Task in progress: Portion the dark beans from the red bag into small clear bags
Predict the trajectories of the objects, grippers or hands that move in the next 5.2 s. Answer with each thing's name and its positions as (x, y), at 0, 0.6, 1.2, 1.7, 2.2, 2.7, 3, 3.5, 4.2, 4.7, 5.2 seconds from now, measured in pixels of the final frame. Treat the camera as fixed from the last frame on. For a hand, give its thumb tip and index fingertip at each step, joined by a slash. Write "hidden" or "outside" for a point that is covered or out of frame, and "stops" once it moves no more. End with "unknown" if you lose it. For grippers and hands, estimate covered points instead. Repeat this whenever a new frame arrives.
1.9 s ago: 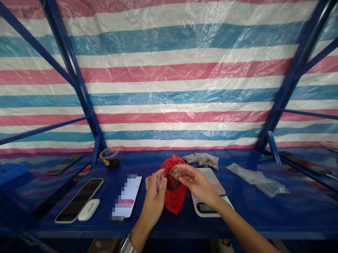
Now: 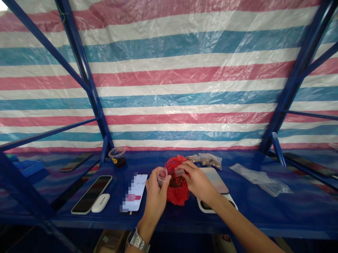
small clear zip bag: (162, 176) (157, 179) (159, 177) (166, 179) (161, 177) (171, 175) (157, 178) (165, 189) (158, 182) stops
small clear scoop cup: (179, 171) (174, 178) (176, 171) (171, 175) (174, 174) (178, 174) (175, 180) (176, 182) (175, 181) (178, 181) (178, 180)
left hand: (166, 173)/(163, 169) (164, 174)/(161, 177) (163, 177)/(162, 174) (170, 181)/(168, 175) (167, 174)/(163, 173) (176, 179)/(170, 166) (163, 179)/(159, 177) (169, 195)/(164, 186) (168, 189)/(161, 178) (172, 185)/(168, 182) (172, 187)/(168, 182)
right hand: (185, 173)/(175, 169) (179, 179)/(169, 175) (181, 176)/(173, 169) (177, 177)/(165, 172) (179, 176)/(173, 166) (179, 177)/(177, 177) (181, 178)/(173, 177) (185, 185)/(171, 179) (185, 186)/(171, 179) stops

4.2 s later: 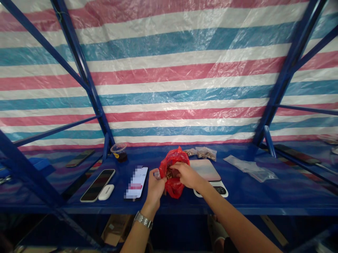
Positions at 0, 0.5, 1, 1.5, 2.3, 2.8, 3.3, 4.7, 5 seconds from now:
small clear zip bag: (157, 174) (157, 174) (158, 176) (153, 174) (163, 173) (161, 173) (152, 169) (208, 167) (207, 169)
small clear scoop cup: (172, 172) (175, 172) (175, 171) (175, 166) (168, 168) (165, 171) (172, 168) hidden hidden
left hand: (166, 179)/(160, 169) (169, 175)/(166, 172) (169, 176)/(166, 173) (160, 169)/(154, 166) (167, 174)/(167, 166) (168, 174)/(165, 168) (158, 167)/(153, 162) (187, 166)/(182, 153) (190, 172)/(193, 163)
right hand: (181, 176)/(169, 170) (181, 178)/(169, 173) (181, 178)/(169, 171) (175, 169)/(169, 162) (172, 172)/(164, 164) (172, 173)/(160, 174) (173, 167)/(169, 160) (210, 155)/(206, 156) (212, 154)/(207, 153)

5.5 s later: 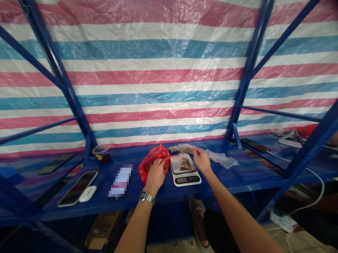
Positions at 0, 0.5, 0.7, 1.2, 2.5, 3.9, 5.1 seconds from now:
small clear zip bag: (183, 164) (183, 164) (184, 164) (175, 161) hidden (147, 163) (181, 165)
left hand: (162, 167)/(168, 162) (166, 165)/(172, 165) (167, 166)/(174, 167) (178, 169)/(172, 157) unknown
right hand: (194, 149)/(191, 150) (191, 151)/(188, 152) (188, 153)/(186, 153) (178, 153)/(177, 155) (159, 159)/(156, 157) (156, 158)/(152, 154) (194, 148)/(191, 148)

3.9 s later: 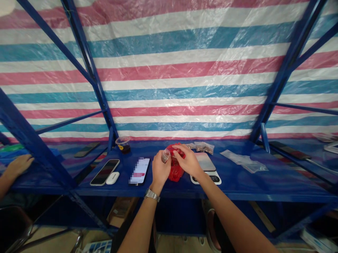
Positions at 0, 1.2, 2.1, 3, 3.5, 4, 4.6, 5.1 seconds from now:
small clear zip bag: (166, 156) (200, 162) (200, 162) (200, 162) (198, 158) (178, 160) (173, 162) (174, 162)
left hand: (169, 156)/(169, 155) (182, 161)/(187, 160) (189, 162)/(195, 165) (188, 163)/(193, 166) (192, 163)/(192, 158) (180, 159)/(180, 158) (177, 158)/(181, 164) (178, 159)/(178, 158)
right hand: (174, 152)/(171, 148) (214, 146)/(209, 146) (208, 151)/(205, 152) (204, 152)/(203, 152) (199, 150)/(197, 151) (180, 153)/(177, 153) (175, 157)/(170, 158) (175, 157)/(170, 157)

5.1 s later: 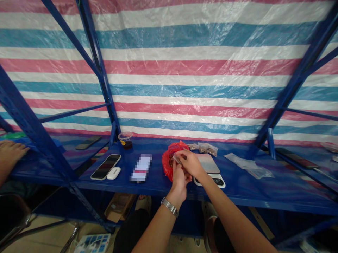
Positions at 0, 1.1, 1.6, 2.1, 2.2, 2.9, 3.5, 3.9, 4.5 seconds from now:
small clear zip bag: (177, 161) (203, 163) (203, 163) (203, 163) (203, 163) (196, 157) (195, 162) stops
left hand: (182, 159)/(181, 158) (190, 163)/(183, 153) (186, 164)/(181, 153) (182, 162)/(179, 153) (182, 162)/(179, 153) (193, 159)/(190, 154) (192, 155)/(193, 155) stops
right hand: (179, 156)/(174, 156) (216, 151)/(213, 151) (215, 152)/(210, 152) (208, 153)/(205, 153) (207, 152)/(204, 152) (200, 153)/(197, 152) (196, 153)/(197, 148) stops

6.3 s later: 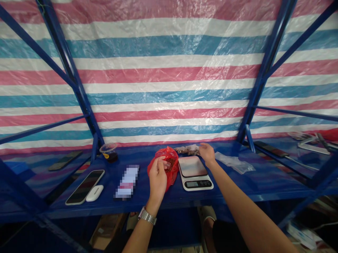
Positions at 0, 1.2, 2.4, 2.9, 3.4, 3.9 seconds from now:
small clear zip bag: hidden (172, 163) (145, 169) (148, 168) (147, 168) (148, 164)
left hand: (161, 159)/(166, 159) (172, 160)/(171, 155) (155, 170)/(147, 164) (158, 173)/(154, 165) (157, 173)/(156, 170) (155, 165)/(152, 158)
right hand: (199, 146)/(199, 143) (175, 166)/(173, 157) (166, 164)/(164, 163) (168, 169)/(161, 164) (169, 172)/(159, 169) (167, 167)/(164, 163)

